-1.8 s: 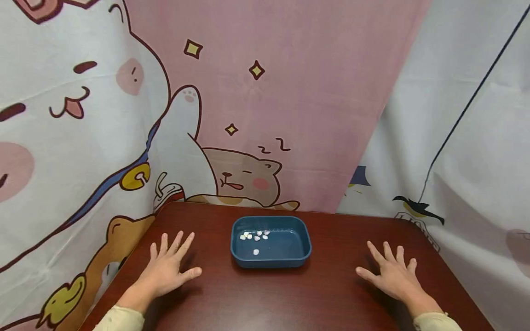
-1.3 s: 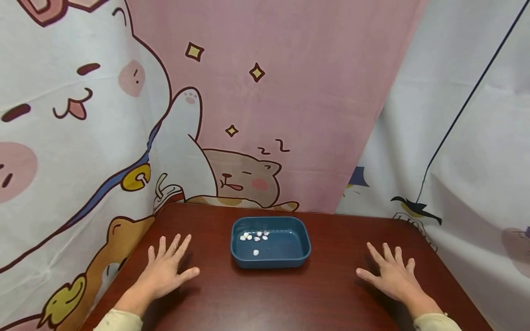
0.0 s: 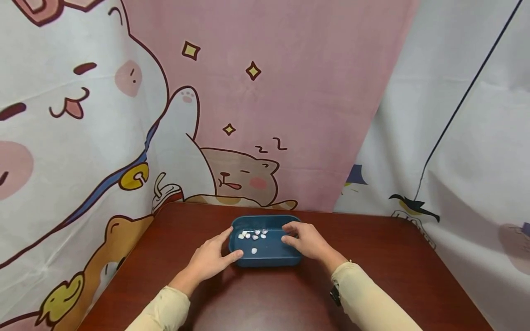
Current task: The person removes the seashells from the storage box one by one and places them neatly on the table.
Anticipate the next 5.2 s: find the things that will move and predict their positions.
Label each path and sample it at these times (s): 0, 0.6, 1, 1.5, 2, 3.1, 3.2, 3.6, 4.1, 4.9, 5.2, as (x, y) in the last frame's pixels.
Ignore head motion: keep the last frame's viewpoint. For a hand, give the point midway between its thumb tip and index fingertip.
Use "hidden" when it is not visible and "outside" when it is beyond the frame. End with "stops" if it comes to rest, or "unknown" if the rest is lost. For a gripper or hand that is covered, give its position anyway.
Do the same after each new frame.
right hand: (288, 235) (273, 238) (272, 238) (269, 237) (265, 237) (269, 244) (269, 244) (269, 242) (268, 239) (268, 241) (274, 232)

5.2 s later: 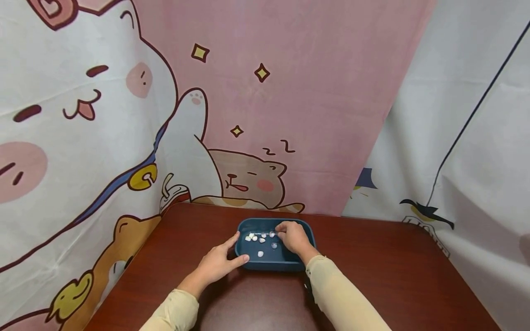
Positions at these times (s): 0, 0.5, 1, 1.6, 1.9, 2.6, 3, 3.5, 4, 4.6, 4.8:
small lilac seashell: (274, 246) (274, 245) hidden hidden hidden hidden (275, 235) (295, 222) hidden hidden hidden
right hand: (281, 235) (277, 243) (276, 243) (274, 245) (274, 245) (273, 237) (279, 231) (301, 222) (336, 231) (332, 245) (332, 245)

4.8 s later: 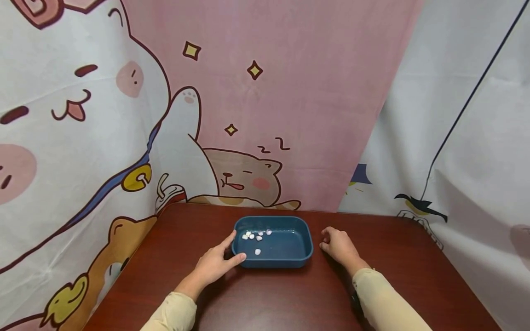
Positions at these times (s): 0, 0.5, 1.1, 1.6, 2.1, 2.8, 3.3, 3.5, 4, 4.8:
right hand: (328, 241) (327, 243) (326, 244) (326, 244) (325, 244) (325, 242) (327, 241) (328, 239) (316, 240) (312, 248)

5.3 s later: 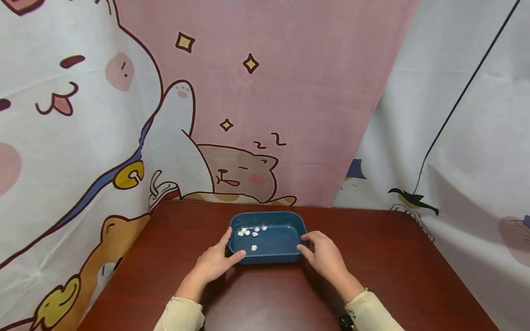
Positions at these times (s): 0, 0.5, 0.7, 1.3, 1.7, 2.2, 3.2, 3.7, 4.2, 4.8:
right hand: (306, 244) (290, 243) (277, 245) (264, 252) (256, 255) (254, 253) (260, 244) stops

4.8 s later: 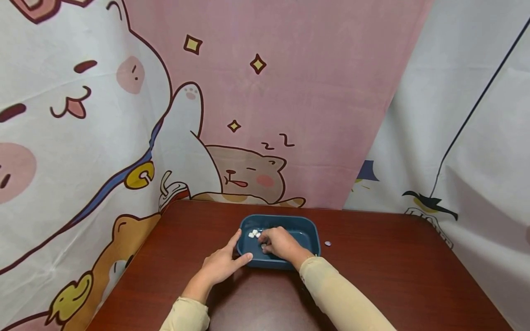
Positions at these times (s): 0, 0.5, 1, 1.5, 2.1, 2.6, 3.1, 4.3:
small white seashell: (264, 246) hidden hidden hidden (269, 232) (316, 218) (330, 231) hidden
right hand: (265, 246) (265, 247) (264, 248) (266, 245) (275, 234) (320, 218) (334, 229) (324, 230)

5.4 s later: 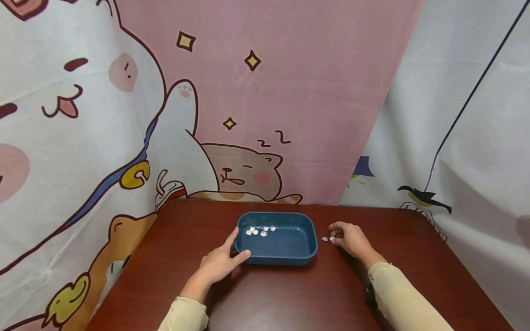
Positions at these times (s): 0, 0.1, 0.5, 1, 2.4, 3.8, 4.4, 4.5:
right hand: (337, 236) (336, 236) (336, 237) (336, 238) (276, 229) (263, 237) stops

